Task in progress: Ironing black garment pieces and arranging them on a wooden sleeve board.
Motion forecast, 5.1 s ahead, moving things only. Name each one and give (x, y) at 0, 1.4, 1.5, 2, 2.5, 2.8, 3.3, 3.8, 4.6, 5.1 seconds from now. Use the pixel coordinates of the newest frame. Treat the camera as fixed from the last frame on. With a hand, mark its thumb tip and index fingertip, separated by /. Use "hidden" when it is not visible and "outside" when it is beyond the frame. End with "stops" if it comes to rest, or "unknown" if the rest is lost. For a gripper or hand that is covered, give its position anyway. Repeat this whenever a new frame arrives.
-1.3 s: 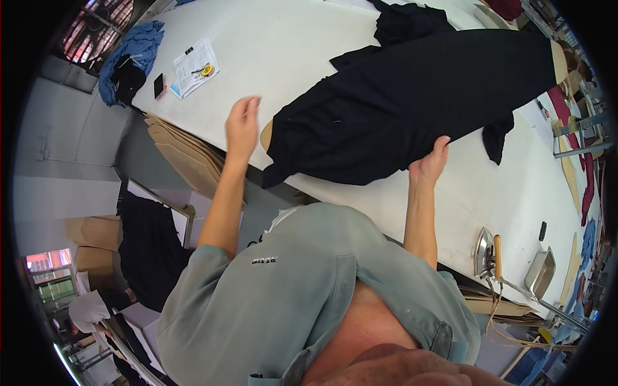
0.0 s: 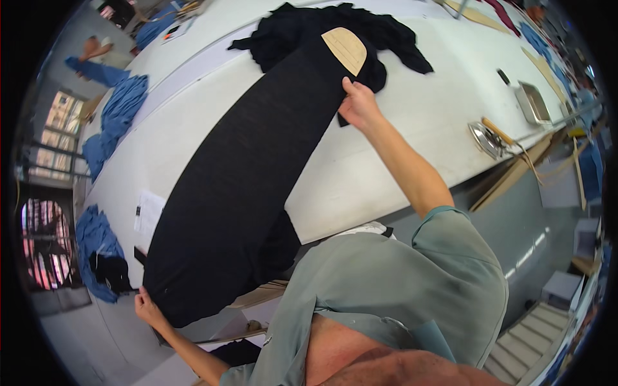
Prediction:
black long-sleeved garment: (232, 193) (315, 200) (307, 207) (308, 200) (308, 200) (316, 210) (343, 176) (317, 167) (301, 201) (310, 183)
wooden sleeve board: (345, 50) (443, 108) (443, 108) (443, 108) (443, 108) (443, 108) (443, 108) (463, 103) (436, 113) (436, 113)
steam iron with wooden handle: (491, 138) (364, 142) (324, 156) (370, 186) (342, 200) (308, 171) (435, 113) (470, 129) (323, 173) (310, 227)
left hand: (141, 288)/(150, 299) (254, 196)/(249, 205) (254, 197)/(249, 203) (269, 213)/(262, 199) (270, 236)/(266, 226) (257, 233)/(251, 233) (240, 229)/(241, 232) (172, 228)/(182, 218) (247, 207)/(238, 219) (241, 210)/(240, 220)
right hand: (345, 81)/(335, 81) (372, 139)/(381, 133) (336, 151)/(344, 143) (385, 183)/(396, 175) (356, 201)/(367, 192) (303, 174)/(307, 170) (428, 119)/(438, 121) (467, 128)/(476, 134) (337, 158)/(348, 153) (326, 230)/(331, 223)

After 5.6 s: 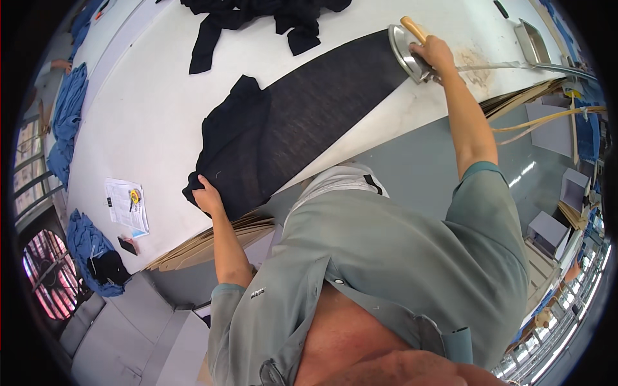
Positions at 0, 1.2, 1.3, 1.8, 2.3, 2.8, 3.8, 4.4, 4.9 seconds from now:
black long-sleeved garment: (275, 125) (286, 126) (285, 124) (286, 128) (229, 176) (166, 150) (259, 140) (268, 113) (264, 169)
wooden sleeve board: (422, 36) (422, 36) (422, 36) (422, 36) (438, 36) (44, 132) (172, 147) hidden (411, 17)
steam iron with wooden handle: (411, 51) (413, 43) (420, 41) (458, 50) (493, 79) stops
left hand: (200, 175)/(204, 186) (206, 209)/(204, 213) (207, 211)/(207, 212) (208, 221)/(211, 211) (142, 193)/(160, 192) (72, 206)/(78, 204) (196, 176)/(212, 173) outside (258, 205)/(242, 203)
right hand: (411, 49)/(424, 51) (410, 43)/(423, 47) (415, 40)/(429, 45) (452, 46)/(468, 46) (317, 76)/(323, 63) (324, 30)/(345, 32) (333, 92)/(319, 94) (347, 103)/(336, 83) (343, 132)/(335, 126)

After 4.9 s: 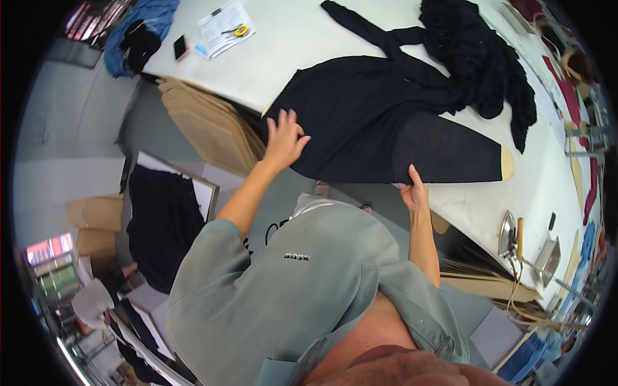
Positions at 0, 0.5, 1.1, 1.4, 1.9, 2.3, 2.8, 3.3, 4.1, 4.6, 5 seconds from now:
black long-sleeved garment: (372, 121) (411, 135) (467, 143) (479, 163) (423, 107) (439, 106) (453, 84) (478, 2) hidden (554, 41) hidden
wooden sleeve board: (507, 164) (301, 144) (305, 140) (449, 75) (510, 269) (460, 261) (506, 182) (499, 127) (452, 97) hidden hidden
left hand: (310, 140)/(303, 126) (285, 161)/(282, 153) (141, 145)/(145, 133) (106, 41)/outside (423, 142)/(419, 134) (453, 158)/(439, 152) (462, 150)/(455, 142) outside unknown
right hand: (411, 170)/(409, 163) (417, 166)/(413, 159) (422, 168)/(442, 159) (379, 104)/(397, 67) (481, 277)/(491, 270) (446, 274)/(454, 263) (435, 136)/(432, 126) (410, 75)/(395, 59) unknown

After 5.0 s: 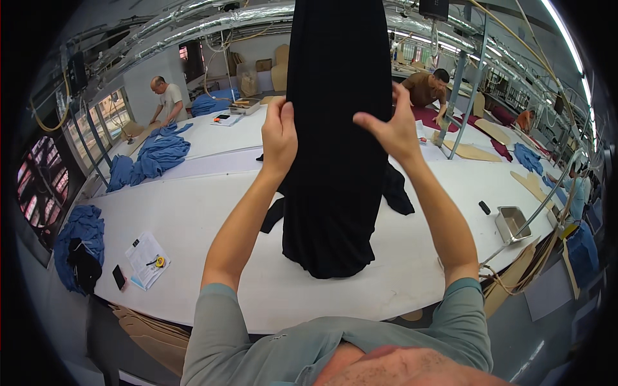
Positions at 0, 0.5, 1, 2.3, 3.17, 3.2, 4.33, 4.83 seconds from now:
black long-sleeved garment: (333, 145) (333, 166) (297, 192) (274, 236) (276, 261) (277, 264) (288, 290) (291, 284)
wooden sleeve board: hidden hidden (214, 37) hidden (234, 301) (239, 309) (431, 238) (431, 238)
steam iron with wooden handle: (461, 268) (461, 268) (461, 268) (461, 268) (461, 268) (461, 268) (453, 267) (426, 255)
left hand: (293, 102)/(295, 100) (298, 91)/(309, 95) (255, 196)/(263, 194) (235, 259)/(240, 250) (248, 301)/(260, 300) (251, 305)/(262, 305) (240, 340)/(222, 338) (260, 334)/(276, 312)
right hand: (361, 109)/(387, 83) (372, 140)/(380, 135) (357, 260)/(374, 250) (348, 281)/(354, 279) (270, 291)/(272, 297) (276, 299)/(278, 305) (461, 268)/(473, 266) (429, 253)/(436, 254)

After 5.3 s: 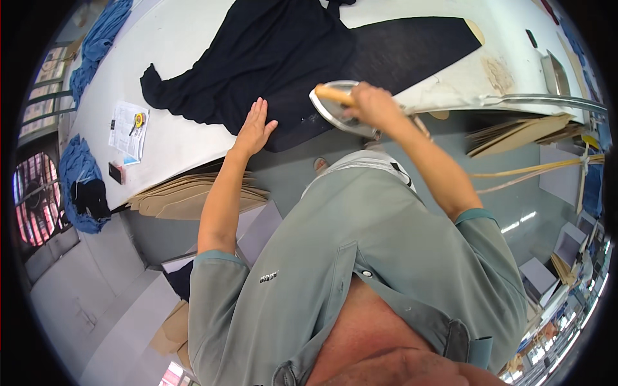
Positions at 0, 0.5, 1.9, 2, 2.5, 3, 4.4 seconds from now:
black long-sleeved garment: (295, 72) (295, 72) (295, 72) (295, 72) (295, 85) (280, 103) (301, 89)
wooden sleeve board: (474, 31) (474, 31) (474, 31) (474, 31) (460, 22) stops
steam iron with wooden handle: (342, 107) (373, 77) (436, 93) (461, 97) (425, 64) (303, 59) (396, 33)
left hand: (272, 123)/(264, 103) (266, 109)/(259, 102) (262, 92)/(247, 88) (270, 96)/(257, 85) (261, 129)/(249, 129) (255, 155)/(246, 161) (240, 120)/(227, 115)
right hand: (349, 111)/(360, 99) (371, 82)/(385, 77) (439, 106)/(447, 102) (465, 104)/(474, 107) (429, 66)/(440, 73) (307, 55)/(317, 48) (396, 34)/(408, 37)

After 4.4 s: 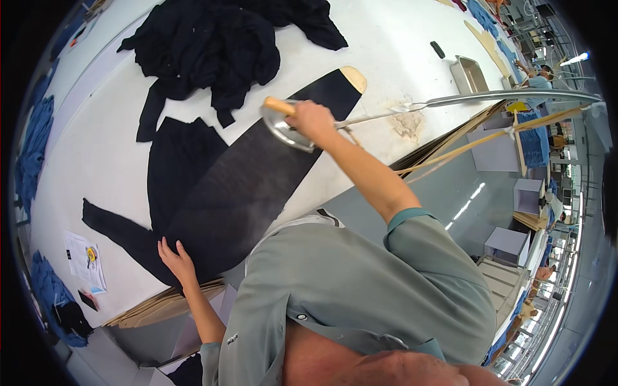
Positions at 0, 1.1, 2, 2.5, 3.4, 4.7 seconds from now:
black long-sleeved garment: (217, 198) (180, 179) (177, 181) (231, 171) (241, 168) (192, 142)
wooden sleeve board: (354, 78) hidden (94, 255) (221, 239) (219, 273) (327, 161)
steam iron with wooden handle: (289, 124) (421, 121) stops
left hand: (175, 244)/(163, 241) (100, 230)/(85, 237) (156, 209)/(160, 189) (190, 256)/(201, 254) (186, 294)/(202, 289) (216, 333)/(221, 315)
right hand: (291, 119)/(304, 116) (322, 93)/(318, 56) (271, 167)/(236, 165) (315, 169)/(308, 138) (285, 272)/(284, 262) (355, 168)/(351, 172)

